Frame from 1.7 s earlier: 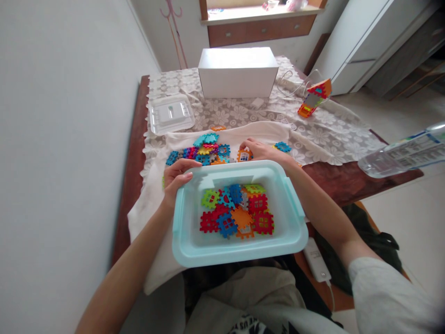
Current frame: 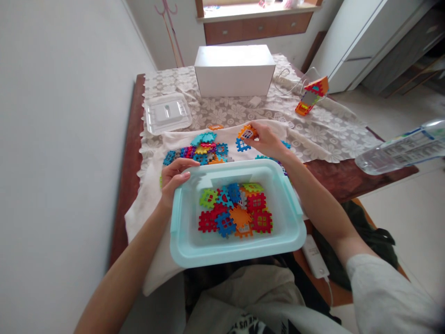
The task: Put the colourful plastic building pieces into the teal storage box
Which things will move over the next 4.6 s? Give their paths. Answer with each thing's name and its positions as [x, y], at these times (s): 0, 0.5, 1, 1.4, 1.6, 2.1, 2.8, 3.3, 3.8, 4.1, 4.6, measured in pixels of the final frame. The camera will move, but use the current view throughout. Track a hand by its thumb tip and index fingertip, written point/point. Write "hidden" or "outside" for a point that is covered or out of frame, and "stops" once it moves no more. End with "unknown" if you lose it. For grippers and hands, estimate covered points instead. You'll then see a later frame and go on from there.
orange piece with white window: [247, 135] [234, 192] [213, 214] stops
red and yellow building pieces: hidden hidden hidden hidden hidden hidden [235, 156] [239, 147] [246, 143] stops
lime green building piece: hidden hidden hidden hidden hidden hidden [237, 156] [241, 146] [250, 136] [247, 138] [246, 138]
right hand: [241, 141]/[243, 135] [249, 157]/[227, 151] [225, 168]/[216, 161] [226, 161]/[224, 163] [224, 160]/[223, 161] [234, 179]/[228, 176] [227, 148]/[230, 152] [236, 131]/[231, 143] [245, 119]/[239, 130] stops

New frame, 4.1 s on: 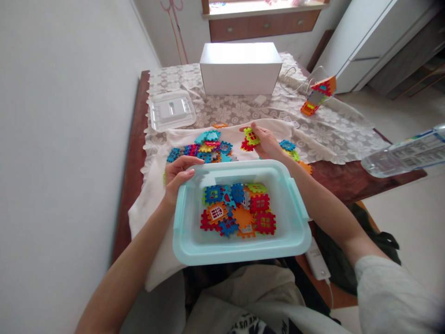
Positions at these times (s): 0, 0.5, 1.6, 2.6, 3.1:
red and yellow building pieces: [249, 142] [250, 140] [258, 188] stops
lime green building piece: [252, 136] [251, 137] [258, 142] [242, 148] [255, 171]
right hand: [249, 117]/[242, 131] [251, 117]/[244, 130] [249, 129]/[247, 136] [234, 155]/[231, 150] [263, 165]/[243, 160]

